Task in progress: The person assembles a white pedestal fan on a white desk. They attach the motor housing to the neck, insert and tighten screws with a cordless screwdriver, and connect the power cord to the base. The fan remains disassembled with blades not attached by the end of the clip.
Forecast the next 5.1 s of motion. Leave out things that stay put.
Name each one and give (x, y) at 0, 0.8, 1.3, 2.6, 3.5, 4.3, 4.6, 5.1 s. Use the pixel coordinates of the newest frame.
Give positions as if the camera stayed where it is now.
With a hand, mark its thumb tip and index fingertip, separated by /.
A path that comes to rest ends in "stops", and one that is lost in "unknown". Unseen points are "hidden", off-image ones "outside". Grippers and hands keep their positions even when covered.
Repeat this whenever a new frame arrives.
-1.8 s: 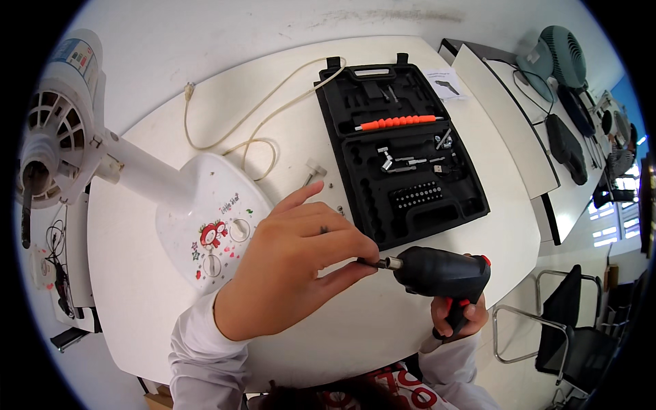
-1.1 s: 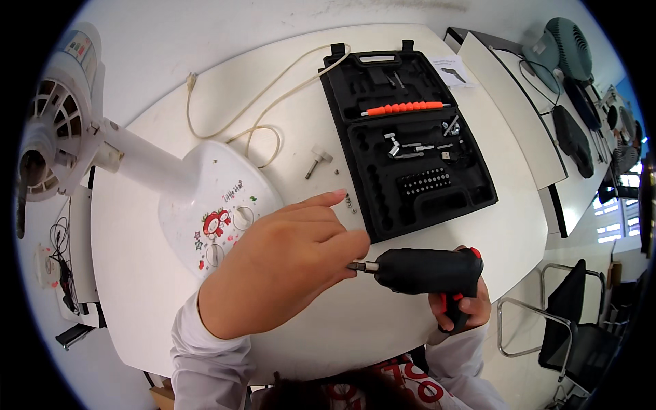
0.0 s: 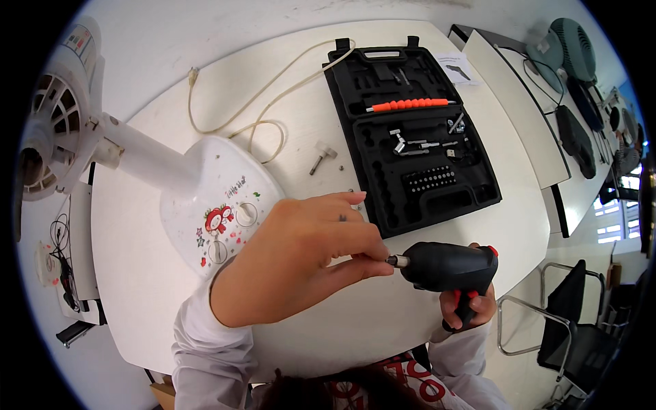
black and red cordless screwdriver: (454, 269) (463, 270) (469, 265) (453, 268) (438, 280) (429, 282) (445, 270) (449, 265)
small dark metal adapter bit: (391, 260) (404, 249) (429, 262) (399, 256) hidden (352, 286) (369, 270) (379, 262)
left hand: (375, 269)/(377, 256) (402, 272)/(409, 245) (414, 279)/(427, 252) (408, 270)/(406, 244) (345, 304)/(340, 287) (350, 305)/(344, 281) (361, 292)/(368, 269) (346, 263)/(356, 257)
right hand: (478, 302)/(465, 252) (491, 295)/(459, 273) (493, 291)/(460, 269) (482, 296)/(445, 269) (471, 311)/(446, 259) (457, 314)/(444, 266) (469, 306)/(450, 254) (470, 304)/(450, 252)

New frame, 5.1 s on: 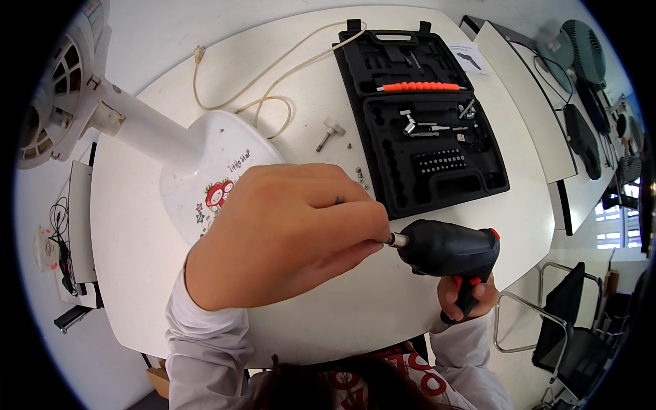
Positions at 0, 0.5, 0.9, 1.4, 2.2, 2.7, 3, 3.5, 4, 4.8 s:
black and red cordless screwdriver: (456, 250) (458, 248) (468, 237) (514, 216) (509, 219) (491, 221) (467, 208) (458, 223) (454, 222) (378, 251)
small dark metal adapter bit: (390, 239) (391, 234) (408, 208) (495, 145) (482, 151) (447, 145) (422, 126) (430, 133) (424, 136) (315, 207)
small silver socket: (409, 127) (409, 127) (409, 127) (408, 127) (443, 146) (242, 267) (327, 316) hidden hidden (227, 269)
left hand: (354, 240)/(366, 231) (352, 241)/(365, 228) (345, 212)/(356, 201) (394, 116)/(398, 112) (417, 153)/(430, 126) (252, 194)/(246, 180) (306, 255)/(312, 232) (354, 329)/(379, 297) (328, 346)/(338, 342) (230, 276)/(214, 258)
right hand: (476, 292)/(458, 237) (480, 292)/(456, 240) (490, 281)/(463, 239) (513, 248)/(503, 229) (512, 263)/(493, 227) (491, 266)/(475, 232) (462, 255)/(445, 229) (437, 267)/(445, 227) (435, 267)/(445, 227) (393, 307)/(367, 269)

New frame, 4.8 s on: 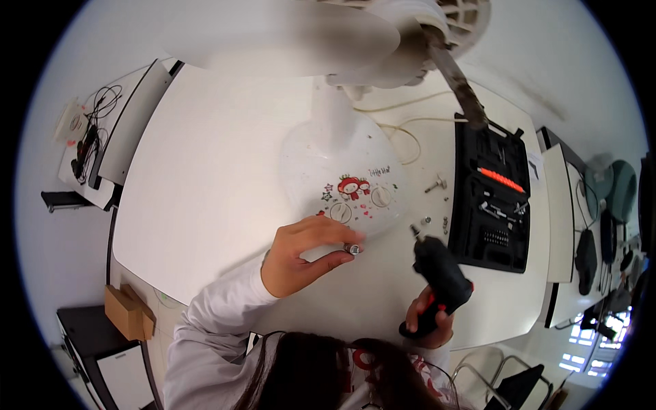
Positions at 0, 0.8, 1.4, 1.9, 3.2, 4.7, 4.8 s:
black and red cordless screwdriver: (445, 277) (410, 296) (405, 296) (410, 297) (389, 298) (493, 283) (494, 282)
small dark metal adapter bit: (414, 230) (363, 257) (354, 261) (361, 257) (327, 261) (501, 241) (502, 240)
small silver socket: (353, 249) (346, 255) (339, 258) (337, 248) (321, 257) hidden hidden
left hand: (348, 255)/(355, 237) (342, 267)/(340, 248) (333, 267)/(333, 254) (336, 261)/(338, 241) (321, 257)/(333, 259) (482, 207)/(483, 198) (482, 208)/(485, 197)
right hand: (445, 316)/(426, 287) (408, 335)/(411, 298) (408, 333)/(412, 297) (408, 335)/(412, 300) (394, 332)/(399, 300) (492, 309)/(487, 287) (491, 309)/(487, 287)

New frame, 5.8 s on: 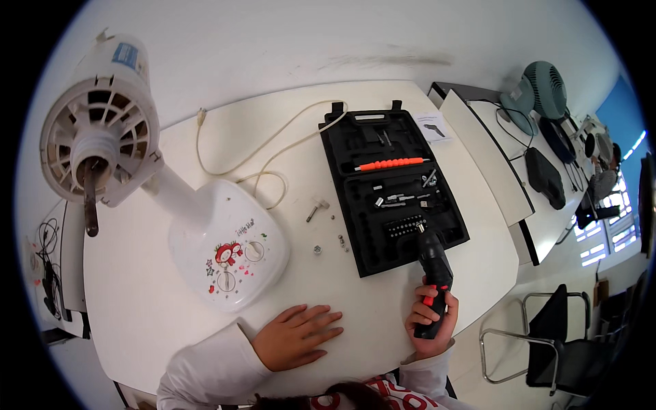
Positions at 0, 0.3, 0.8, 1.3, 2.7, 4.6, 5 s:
white pedestal fan without blades: (156, 176) (156, 176) (156, 176) (156, 176) (156, 176) (149, 157) (149, 154)
right hand: (449, 294)/(428, 276) (449, 293)/(429, 275) (450, 294)/(428, 276) (450, 294)/(429, 276) (451, 288)/(439, 284) stops

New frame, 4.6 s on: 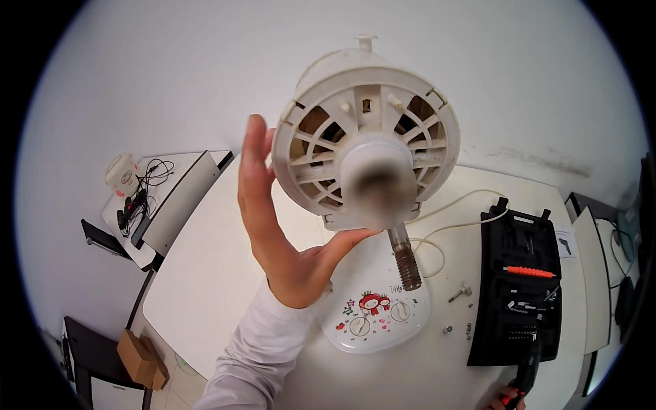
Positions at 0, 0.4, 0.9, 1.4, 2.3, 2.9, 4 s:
black and red cordless screwdriver: (529, 371) (529, 371) (528, 371) (530, 377) (548, 317) (532, 308) (533, 317)
white pedestal fan without blades: (367, 190) (364, 185) (361, 180) (353, 179) (352, 195) (327, 176) (321, 175)
left hand: (379, 224)/(249, 144) (377, 213)/(325, 144) (377, 207)/(314, 132) (372, 221)/(290, 134) (339, 205)/(290, 137) (299, 170)/(262, 109) (288, 175)/(304, 157)
right hand: (524, 395)/(517, 391) (525, 395)/(518, 391) (525, 395)/(518, 391) (523, 401)/(518, 396) (534, 341)/(564, 315) (516, 331)/(542, 304) (297, 206)/(342, 156)

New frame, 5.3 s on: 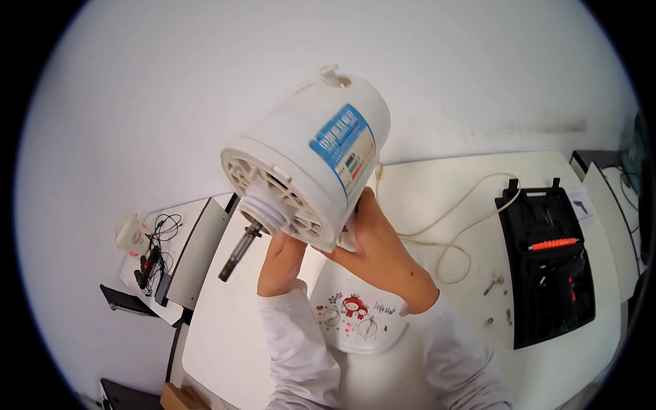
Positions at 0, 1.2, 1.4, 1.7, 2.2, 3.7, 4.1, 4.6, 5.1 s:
white pedestal fan without blades: (323, 205) (373, 205) (372, 208) (372, 207) (354, 211) (411, 171) (462, 122) (478, 107) (466, 124)
left hand: (301, 225)/(304, 195) (374, 265)/(351, 195) (376, 254)/(356, 188) (382, 248)/(358, 187) (391, 234)/(352, 189) (406, 236)/(345, 184) (423, 226)/(371, 191) (435, 221)/(385, 188) (423, 226)/(373, 191)
right hand: (319, 246)/(340, 191) (360, 266)/(359, 219) (396, 257)/(395, 187) (400, 228)/(418, 85) (290, 157)/(339, 75) outside/(411, 18) unknown

